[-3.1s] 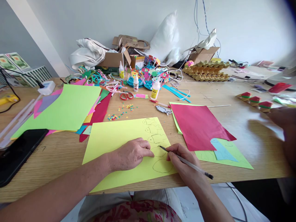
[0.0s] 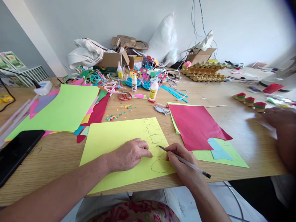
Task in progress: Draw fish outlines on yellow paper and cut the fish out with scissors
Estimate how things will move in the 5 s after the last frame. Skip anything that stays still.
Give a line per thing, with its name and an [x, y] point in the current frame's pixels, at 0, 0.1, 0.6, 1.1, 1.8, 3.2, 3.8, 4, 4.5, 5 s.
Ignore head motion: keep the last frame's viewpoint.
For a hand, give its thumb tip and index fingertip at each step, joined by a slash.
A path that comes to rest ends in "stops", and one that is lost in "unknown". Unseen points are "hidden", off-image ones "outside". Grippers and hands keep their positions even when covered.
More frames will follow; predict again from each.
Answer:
gray ballpoint pen with black ends: [184, 161] [184, 161] [184, 161] [196, 170] [193, 176] [192, 177] [195, 178] [196, 179] [192, 177] [194, 177]
left hand: [139, 153]/[152, 159] [139, 153]/[152, 158] [139, 153]/[152, 159] [142, 153]/[154, 158] [145, 158]/[156, 162] stops
right hand: [169, 152]/[165, 153] [168, 152]/[165, 152] [169, 153]/[166, 153] [176, 158]/[172, 158] [172, 166]/[170, 169] stops

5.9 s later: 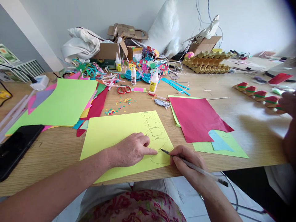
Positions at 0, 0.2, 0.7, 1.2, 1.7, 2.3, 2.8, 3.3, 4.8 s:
gray ballpoint pen with black ends: [194, 167] [193, 168] [193, 167] [194, 168] [194, 168] [193, 166] [193, 167] [202, 167] [182, 158]
left hand: [145, 149]/[157, 154] [145, 149]/[157, 154] [145, 149]/[157, 154] [145, 149]/[157, 154] [145, 149]/[157, 154] [145, 149]/[157, 154] [145, 150]/[157, 154] [141, 149]/[149, 154] [140, 148]/[149, 154]
right hand: [173, 156]/[171, 160] [173, 157]/[171, 161] [173, 157]/[171, 160] [174, 157]/[171, 160] [174, 156]/[173, 160] [173, 157]/[170, 160] [173, 157]/[171, 160] [176, 153]/[174, 155] [165, 149]/[162, 152]

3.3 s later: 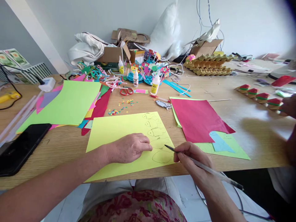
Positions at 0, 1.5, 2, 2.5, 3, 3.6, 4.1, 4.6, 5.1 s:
gray ballpoint pen with black ends: [203, 166] [183, 157] [187, 157] [180, 156] [185, 158] [180, 155] [184, 158] [186, 158] [181, 156]
right hand: [177, 153]/[175, 155] [166, 149]/[163, 151] [168, 150]/[166, 152] [164, 147]/[160, 148] [168, 151]/[166, 153] [163, 147]/[161, 148] [168, 150]/[166, 152] [169, 151]/[167, 154] [164, 148]/[162, 148]

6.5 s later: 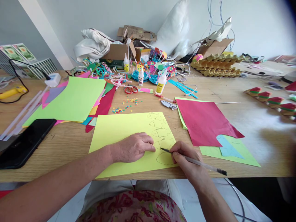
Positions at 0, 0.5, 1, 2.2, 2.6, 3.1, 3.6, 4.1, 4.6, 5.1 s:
gray ballpoint pen with black ends: [193, 161] [194, 162] [186, 163] stops
right hand: [174, 153]/[173, 156] [175, 152]/[172, 155] [169, 153]/[166, 154] stops

